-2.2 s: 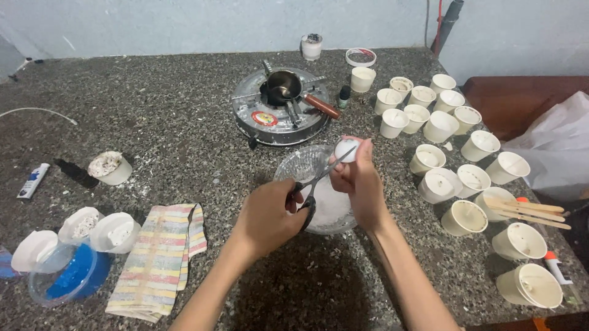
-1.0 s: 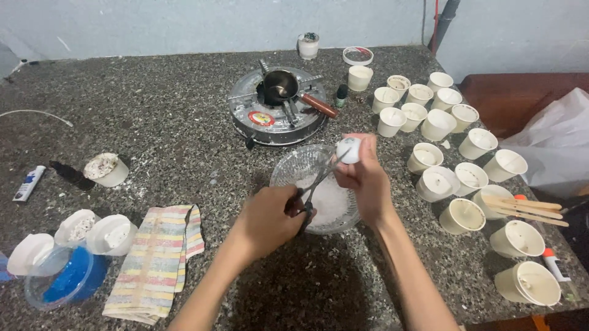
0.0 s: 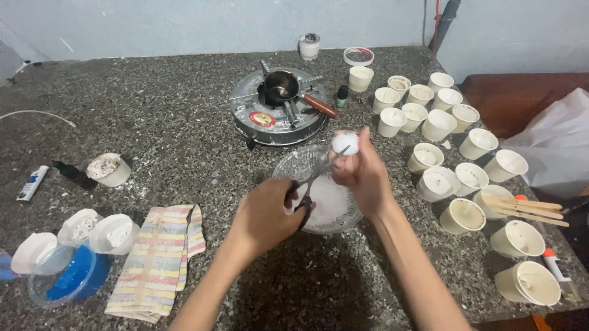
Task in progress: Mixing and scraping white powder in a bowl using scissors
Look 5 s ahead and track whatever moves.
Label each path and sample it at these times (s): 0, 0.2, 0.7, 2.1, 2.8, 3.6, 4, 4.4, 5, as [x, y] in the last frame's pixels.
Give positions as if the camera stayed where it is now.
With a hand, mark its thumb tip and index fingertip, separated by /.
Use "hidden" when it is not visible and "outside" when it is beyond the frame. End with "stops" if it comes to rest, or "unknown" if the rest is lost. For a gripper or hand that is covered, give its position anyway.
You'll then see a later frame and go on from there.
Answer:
small white candle with wick: [345, 143] [340, 134] [349, 151] [350, 156] [352, 158] [338, 156] [341, 152] [336, 157] [339, 153]
left hand: [306, 210]/[296, 202] [308, 212]/[297, 210] [311, 210]/[297, 204] [299, 219]/[292, 217] [300, 216]/[294, 213] [305, 211]/[293, 203] [299, 211]/[287, 209] [296, 208]/[284, 204] [291, 205]/[280, 206]
right hand: [370, 127]/[335, 131] [359, 115]/[328, 123] [368, 138]/[346, 142] [360, 140]/[344, 141] [360, 141]/[342, 142] [342, 158]/[344, 146] [337, 154]/[344, 142] [335, 160]/[338, 146] [340, 152]/[336, 135]

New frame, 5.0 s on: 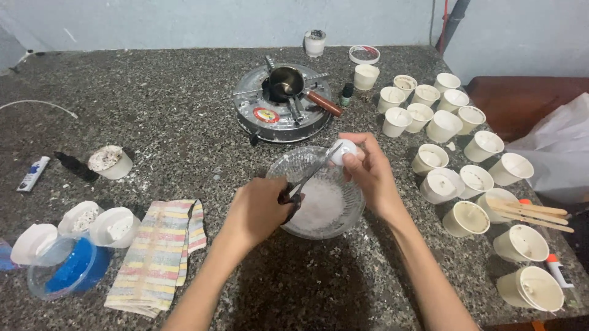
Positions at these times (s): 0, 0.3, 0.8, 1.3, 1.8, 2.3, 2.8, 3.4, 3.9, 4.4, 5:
left hand: [293, 205]/[282, 205] [302, 206]/[289, 203] [303, 207]/[290, 204] [302, 209]/[289, 201] [312, 204]/[292, 201] [312, 206]/[293, 204] [309, 206]/[295, 207] [304, 207]/[300, 203] stops
right hand: [344, 153]/[340, 135] [341, 154]/[342, 141] [344, 153]/[345, 140] [344, 151]/[343, 136] [347, 151]/[348, 133] [343, 154]/[349, 131] [345, 153]/[349, 131] [355, 149]/[356, 135] [349, 151]/[344, 135] [363, 148]/[351, 141] [352, 153]/[351, 140]

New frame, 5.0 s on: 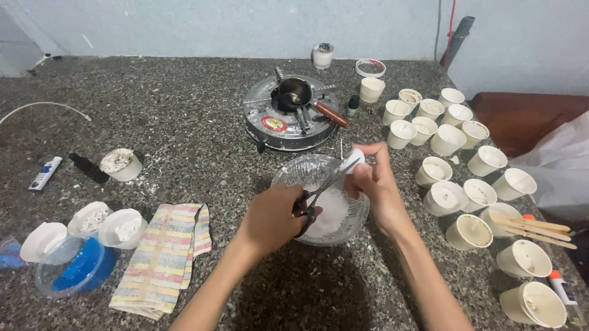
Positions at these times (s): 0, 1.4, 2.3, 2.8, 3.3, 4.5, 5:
black-handled scissors: [318, 192] [306, 184] [314, 183] [308, 184] [310, 186] [318, 189] [316, 189]
left hand: [310, 218]/[302, 211] [297, 205]/[291, 195] [305, 208]/[293, 204] [295, 205]/[290, 195] [301, 206]/[292, 201] [320, 213]/[299, 216] [303, 213]/[297, 209]
right hand: [358, 163]/[357, 151] [375, 153]/[351, 142] [336, 168]/[344, 150] [335, 171]/[342, 154] [350, 164]/[357, 150] [365, 156]/[361, 146] [361, 155]/[355, 150]

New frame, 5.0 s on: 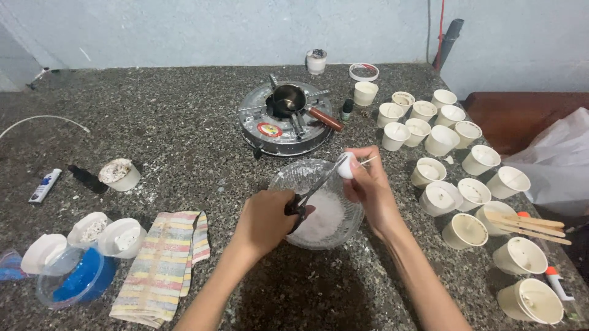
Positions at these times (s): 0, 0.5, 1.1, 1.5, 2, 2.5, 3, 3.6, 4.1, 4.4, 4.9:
left hand: [299, 216]/[293, 213] [304, 215]/[292, 213] [297, 219]/[289, 213] [306, 215]/[291, 205] [307, 216]/[294, 213] [301, 218]/[290, 205] [305, 219]/[293, 219] [302, 215]/[294, 210] [303, 214]/[291, 203] [312, 216]/[295, 209] [313, 214]/[296, 215]
right hand: [354, 158]/[348, 153] [352, 158]/[348, 156] [350, 162]/[340, 155] [345, 166]/[335, 167] [348, 162]/[331, 157] [349, 163]/[328, 154] [357, 157]/[345, 149] [345, 170]/[352, 158] [347, 173]/[355, 161] [353, 172]/[356, 163] [357, 166]/[361, 168]

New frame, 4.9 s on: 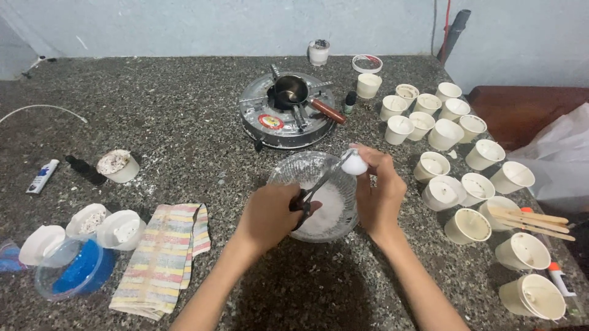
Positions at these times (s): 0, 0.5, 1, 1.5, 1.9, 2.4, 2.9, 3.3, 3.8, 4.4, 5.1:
small white candle with wick: [354, 163] [354, 162] [344, 160] [350, 154] [346, 158] [346, 156] [348, 154] [344, 155] stops
left hand: [315, 208]/[298, 208] [317, 213]/[298, 215] [305, 212]/[293, 208] [310, 202]/[299, 189] [315, 207]/[301, 199] [308, 207]/[298, 197] [308, 204]/[296, 200] [307, 206]/[292, 210] [307, 209]/[294, 196] [316, 202]/[297, 199] [309, 210]/[298, 204]
right hand: [361, 159]/[365, 160] [363, 156]/[359, 155] [342, 170]/[349, 148] [350, 157]/[353, 144] [356, 158]/[344, 146] [356, 156]/[341, 137] [356, 155]/[336, 144] [350, 162]/[346, 142] [358, 155]/[338, 150] [365, 151]/[354, 151] [361, 156]/[351, 148]

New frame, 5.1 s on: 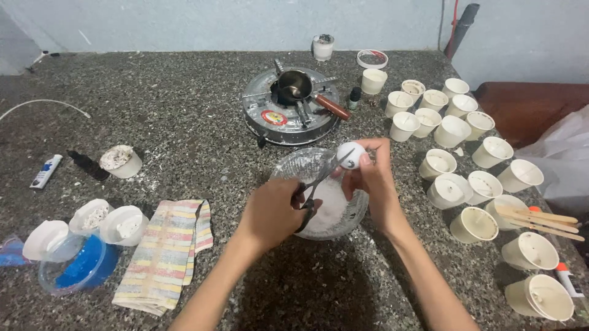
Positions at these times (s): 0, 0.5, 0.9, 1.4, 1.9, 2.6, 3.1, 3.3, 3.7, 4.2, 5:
black-handled scissors: [315, 183] [314, 181] [316, 178] [320, 179] [323, 182] [326, 180] [319, 183] stops
small white candle with wick: [351, 155] [361, 151] [357, 153] [356, 158] [365, 146] [358, 149] [356, 153] [352, 152] [350, 155] [357, 154] [360, 148]
left hand: [313, 208]/[302, 202] [309, 206]/[299, 200] [305, 196]/[294, 200] [309, 201]/[298, 197] [313, 204]/[302, 202] [327, 206]/[312, 193] [327, 201]/[308, 208] [327, 202]/[308, 196] [326, 203]/[305, 198] [312, 207]/[305, 202] [313, 203]/[304, 193]
right hand: [366, 154]/[356, 146] [384, 148]/[370, 136] [367, 154]/[364, 145] [374, 146]/[350, 145] [390, 135]/[357, 137] [370, 148]/[351, 145] [364, 151]/[351, 151] [354, 155]/[351, 146] [343, 160]/[342, 148] [354, 159]/[355, 146] [360, 153]/[353, 149]

